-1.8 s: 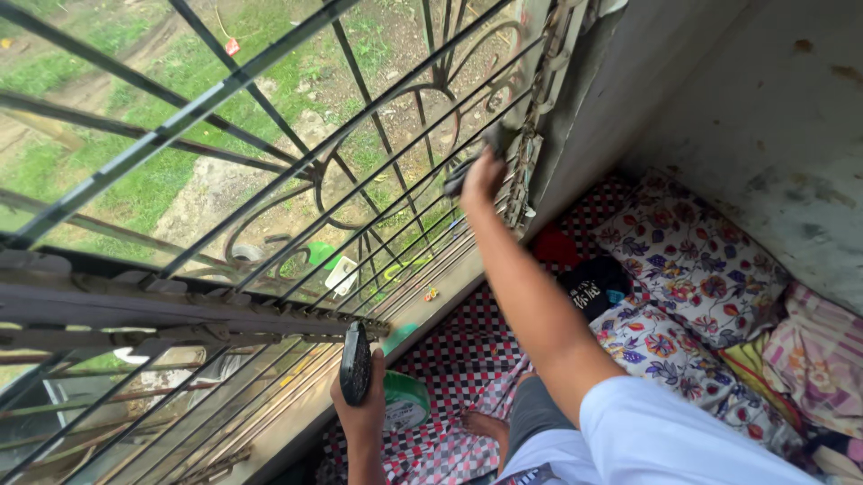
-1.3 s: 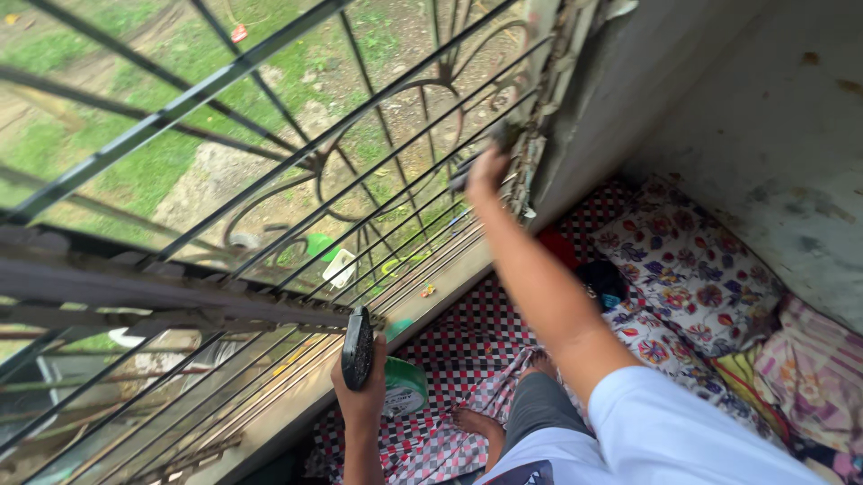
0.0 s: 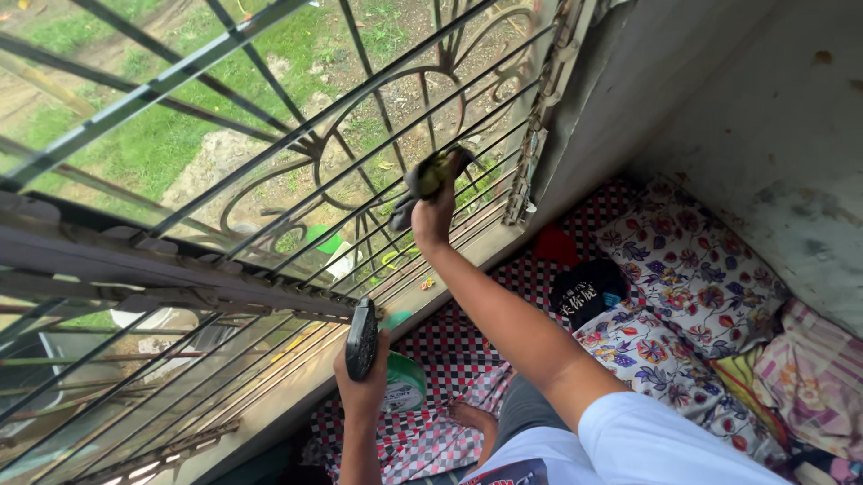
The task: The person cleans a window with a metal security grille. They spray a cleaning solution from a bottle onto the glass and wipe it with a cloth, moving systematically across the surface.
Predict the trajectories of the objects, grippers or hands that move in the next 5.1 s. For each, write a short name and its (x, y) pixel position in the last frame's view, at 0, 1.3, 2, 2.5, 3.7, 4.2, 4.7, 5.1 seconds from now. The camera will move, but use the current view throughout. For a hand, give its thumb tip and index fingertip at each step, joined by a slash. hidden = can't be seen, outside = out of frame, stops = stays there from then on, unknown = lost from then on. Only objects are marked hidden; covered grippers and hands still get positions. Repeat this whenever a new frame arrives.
green spray bottle with black trigger head: (395, 375) (410, 360) (427, 327) (428, 325) (409, 341) (406, 346) (410, 342) (399, 356)
yellow and gray cleaning cloth: (431, 178) (505, 118) (505, 114) (501, 126) (416, 207) (500, 141) (484, 159) (444, 186)
left hand: (386, 332)/(379, 343) (397, 317)/(391, 328) (409, 284)/(404, 296) (408, 284)/(405, 297) (387, 299)/(386, 307) (385, 303)/(386, 319) (393, 295)/(387, 309) (378, 311)/(378, 326)
right hand: (436, 182)/(444, 167) (509, 117)/(512, 106) (506, 110)/(520, 95) (500, 123)/(529, 99) (420, 199)/(434, 185) (515, 126)/(501, 132) (501, 140)/(488, 150) (454, 174)/(449, 179)

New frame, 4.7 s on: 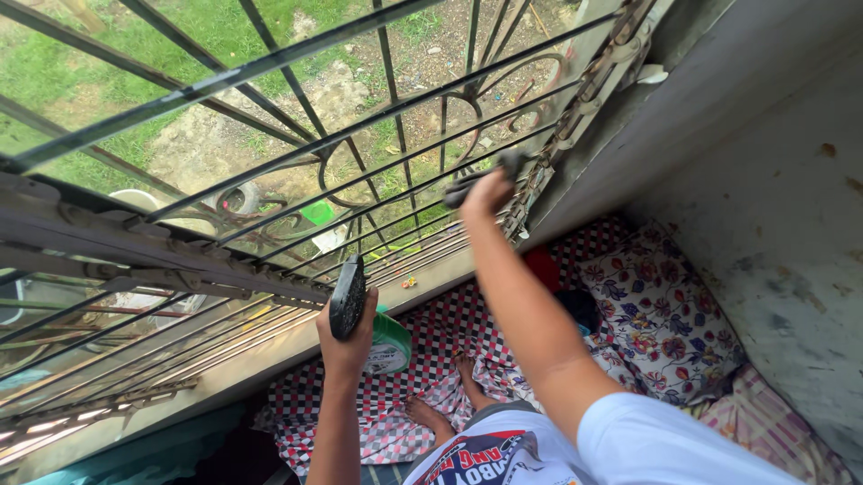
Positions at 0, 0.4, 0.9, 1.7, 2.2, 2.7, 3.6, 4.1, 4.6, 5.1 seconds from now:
green spray bottle with black trigger head: (382, 338) (368, 350) (361, 352) (315, 384) (307, 394) (303, 394) (324, 381) (329, 383) (323, 379) (304, 391)
yellow and gray cleaning cloth: (487, 175) (443, 193) (482, 173) (327, 245) (408, 203) (329, 246) (377, 222) (349, 227) (400, 204) (306, 252)
left hand: (374, 291)/(365, 303) (357, 303)/(354, 317) (348, 307)/(344, 320) (291, 339)/(295, 349) (282, 351)/(285, 355) (281, 348)/(285, 356) (307, 337)/(306, 349) (311, 337)/(311, 343) (303, 332)/(305, 345) (280, 346)/(285, 352)
right hand: (506, 161)/(492, 168) (455, 184)/(449, 187) (496, 165)/(484, 169) (312, 273)/(287, 269) (401, 229)/(375, 229) (326, 271)/(294, 270) (373, 250)/(344, 246) (335, 254)/(308, 251) (399, 224)/(362, 233) (293, 275)/(263, 274)

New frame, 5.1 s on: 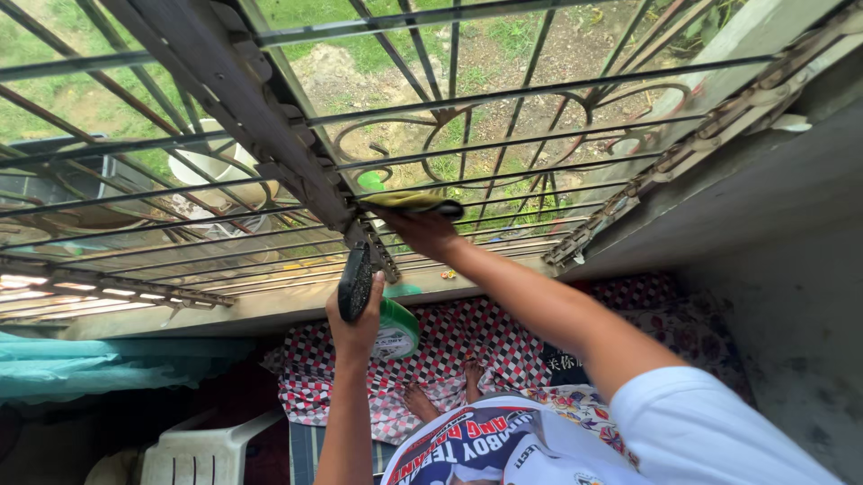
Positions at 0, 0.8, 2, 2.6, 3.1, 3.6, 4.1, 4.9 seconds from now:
green spray bottle with black trigger head: (388, 323) (388, 321) (443, 308) (451, 308) (474, 308) (476, 301) stops
yellow and gray cleaning cloth: (410, 203) (421, 208) (546, 191) (520, 192) (624, 175) (596, 167) (572, 172) (554, 169)
left hand: (380, 276)/(379, 284) (380, 274)/(378, 281) (439, 261)/(434, 268) (450, 262)/(442, 268) (480, 266)/(468, 270) (487, 257)/(470, 268) (489, 253)/(472, 263) (483, 252)/(468, 261)
right hand: (390, 222)/(369, 211) (422, 228)/(383, 219) (554, 190)/(539, 190) (536, 183)/(532, 187) (641, 169)/(632, 165) (602, 164)/(637, 154) (582, 169)/(574, 169) (566, 162)/(605, 148)

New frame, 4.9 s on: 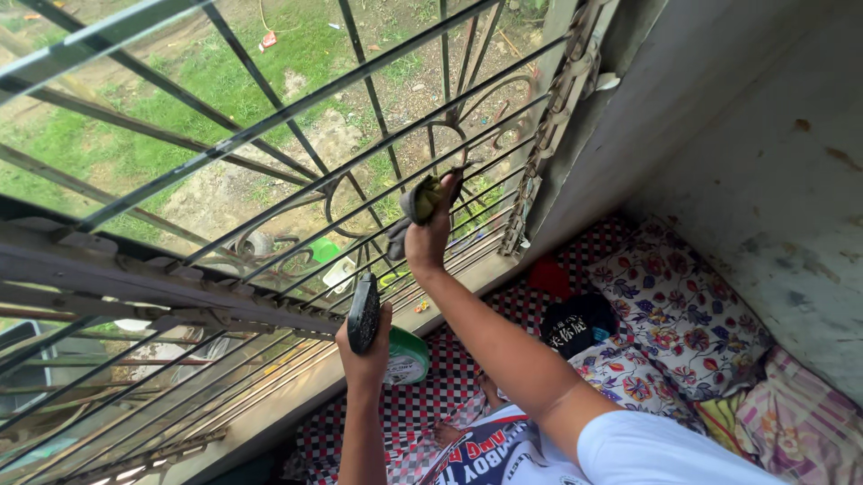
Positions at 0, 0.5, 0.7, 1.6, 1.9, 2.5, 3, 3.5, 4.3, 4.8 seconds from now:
green spray bottle with black trigger head: (398, 350) (399, 351) (403, 348) (400, 341) (402, 345) (410, 342) (414, 348) (417, 353) (381, 375) (376, 389)
yellow and gray cleaning cloth: (421, 205) (507, 146) (435, 187) (428, 200) (519, 130) (491, 160) (469, 189) (521, 158) (431, 206) (396, 210)
left hand: (389, 306)/(382, 318) (390, 306)/(385, 318) (393, 303)/(386, 313) (392, 297)/(383, 310) (394, 299)/(386, 311) (401, 296)/(395, 308) (399, 303)/(394, 311) (400, 307)/(395, 320) (352, 332)/(357, 338) (346, 346)/(351, 359)
right hand: (429, 194)/(454, 170) (520, 146)/(524, 142) (434, 187)/(468, 157) (410, 204)/(443, 170) (512, 114)/(553, 93) (504, 148)/(506, 120) (479, 179)/(480, 149) (543, 148)/(533, 119) (443, 183)/(424, 167) (369, 232)/(346, 215)

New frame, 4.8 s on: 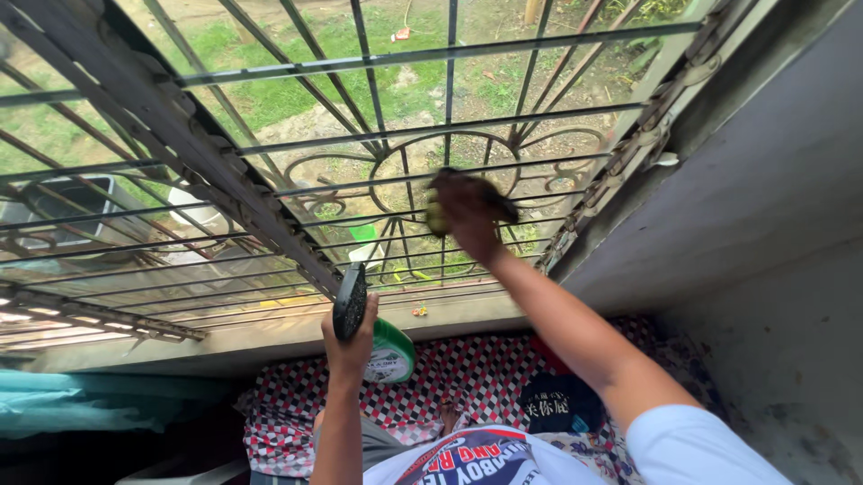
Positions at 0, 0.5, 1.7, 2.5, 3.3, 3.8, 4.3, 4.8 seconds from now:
green spray bottle with black trigger head: (383, 345) (362, 347) (296, 349) (285, 348) (293, 342) (292, 342) (290, 343) (300, 336)
yellow and gray cleaning cloth: (465, 201) (468, 194) (436, 200) (447, 205) (428, 209) (317, 223) (389, 215) (337, 223)
left hand: (374, 295)/(372, 309) (357, 296)/(353, 312) (284, 299)/(287, 306) (273, 301)/(277, 308) (282, 295)/(286, 305) (280, 295)/(285, 298) (281, 294)/(283, 306) (293, 286)/(292, 300)
right hand: (433, 210)/(422, 187) (451, 211)/(419, 199) (425, 212)/(400, 199) (441, 217)/(410, 210) (417, 229)/(390, 219) (308, 251)/(284, 234) (372, 236)/(355, 224) (322, 243)/(291, 229)

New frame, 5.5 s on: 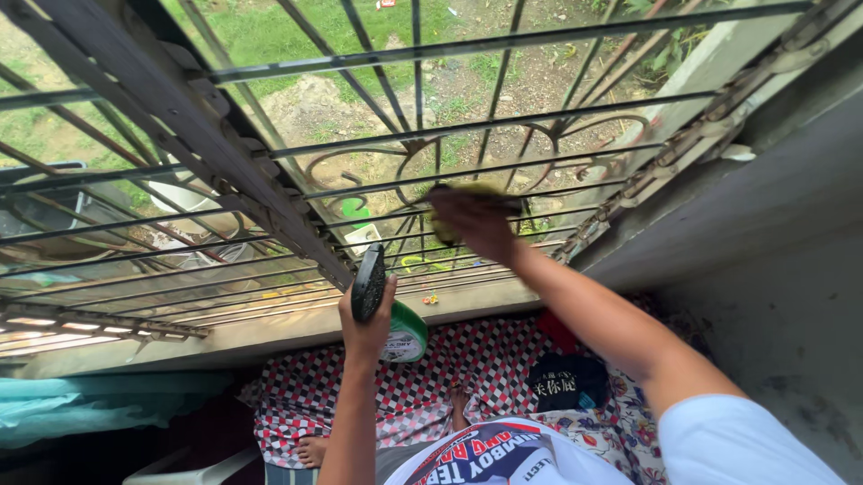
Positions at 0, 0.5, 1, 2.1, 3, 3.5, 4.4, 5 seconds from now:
green spray bottle with black trigger head: (399, 327) (383, 333) (385, 339) (361, 346) (377, 343) (409, 335) (451, 323) (487, 315)
yellow and gray cleaning cloth: (472, 206) (531, 179) (395, 203) (350, 204) (379, 207) (585, 170) (622, 166) (635, 165)
left hand: (393, 278)/(389, 290) (377, 286)/(374, 297) (376, 288)/(378, 293) (347, 297)/(349, 301) (364, 294)/(368, 301) (402, 291)/(399, 299) (447, 277)/(440, 288) (490, 270)/(476, 280)
right hand: (447, 220)/(431, 206) (523, 199)/(517, 180) (395, 213)/(372, 201) (335, 239)/(320, 223) (377, 224)/(340, 222) (589, 169)/(613, 152) (602, 173)/(633, 164) (637, 161)/(655, 147)

